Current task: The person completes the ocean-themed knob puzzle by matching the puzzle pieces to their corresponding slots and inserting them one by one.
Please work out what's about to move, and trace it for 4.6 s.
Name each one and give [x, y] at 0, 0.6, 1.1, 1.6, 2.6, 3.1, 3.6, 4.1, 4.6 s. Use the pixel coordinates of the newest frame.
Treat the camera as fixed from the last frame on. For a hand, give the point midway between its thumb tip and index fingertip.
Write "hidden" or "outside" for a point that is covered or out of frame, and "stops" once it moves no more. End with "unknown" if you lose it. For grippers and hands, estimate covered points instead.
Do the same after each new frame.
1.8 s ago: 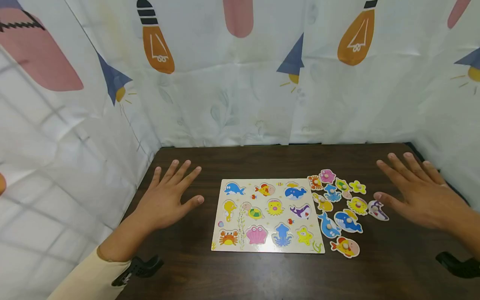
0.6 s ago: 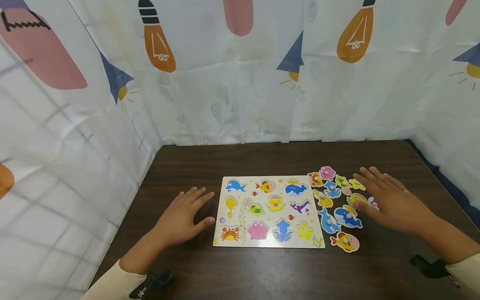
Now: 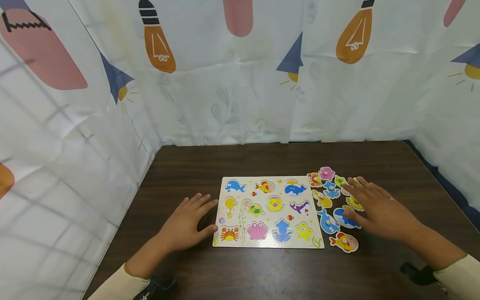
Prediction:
light blue dolphin puzzle piece: [329, 222] [329, 222] [329, 222] [327, 222] [322, 217] [313, 209] [304, 197] [296, 192] [289, 188]
left hand: [208, 216] [212, 227] [212, 230] stops
right hand: [339, 201] [332, 211] [324, 224] [322, 229] [318, 221] [310, 214] [301, 204] [292, 197] [284, 192]

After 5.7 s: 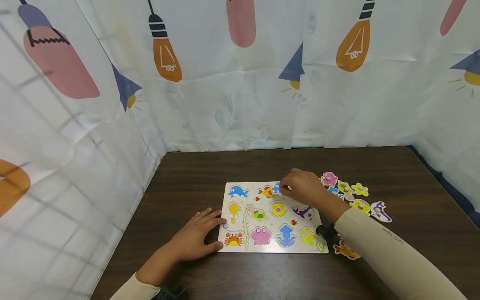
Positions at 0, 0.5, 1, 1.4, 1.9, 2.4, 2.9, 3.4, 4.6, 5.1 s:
light blue dolphin puzzle piece: [278, 188] [271, 188] [265, 188] [262, 188] [256, 189] [252, 190] [247, 190] [243, 191] [235, 192] [234, 192]
right hand: [274, 192] [267, 192] [261, 192] [257, 191] [252, 192] [249, 193] [243, 194] [240, 193] [231, 193] [229, 194]

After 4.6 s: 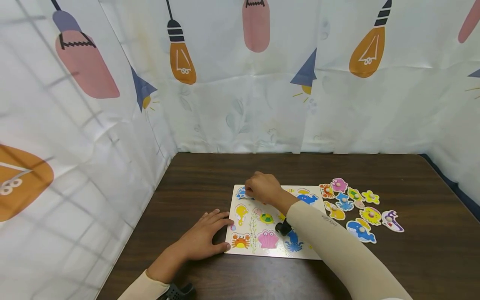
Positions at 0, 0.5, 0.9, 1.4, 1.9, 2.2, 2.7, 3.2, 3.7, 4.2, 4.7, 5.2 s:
right hand: [239, 195] [237, 195] [236, 195] [239, 196] [253, 200] [261, 204] [275, 209] [290, 211] [303, 216] [316, 222] [329, 229] [339, 237]

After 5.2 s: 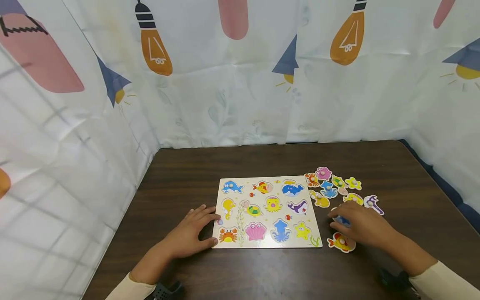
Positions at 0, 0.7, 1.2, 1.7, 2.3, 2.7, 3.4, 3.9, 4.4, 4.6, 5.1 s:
orange and yellow fish puzzle piece: [342, 242] [341, 242] [340, 242] [339, 240] [336, 225] [331, 217] [322, 207] [315, 201] [310, 198] [307, 196] [300, 193]
right hand: [325, 226] [338, 246] [338, 249] [338, 247] [333, 232] [327, 224] [317, 214] [309, 207] [304, 203] [301, 201] [295, 198]

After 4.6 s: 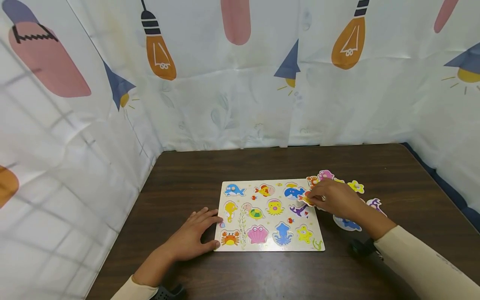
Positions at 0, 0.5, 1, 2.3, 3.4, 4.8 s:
orange and yellow fish puzzle piece: [309, 198] [302, 196] [296, 193] [283, 190] [272, 190] [264, 191]
right hand: [303, 204] [297, 201] [291, 198] [276, 194] [266, 192] [256, 193]

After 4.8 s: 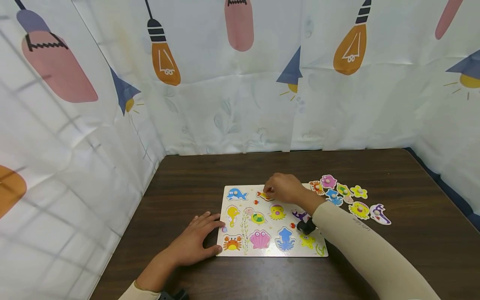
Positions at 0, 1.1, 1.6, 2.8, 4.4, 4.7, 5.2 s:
right hand: [258, 197] [258, 198] [268, 200] [300, 208] [340, 225] [344, 230] [344, 231]

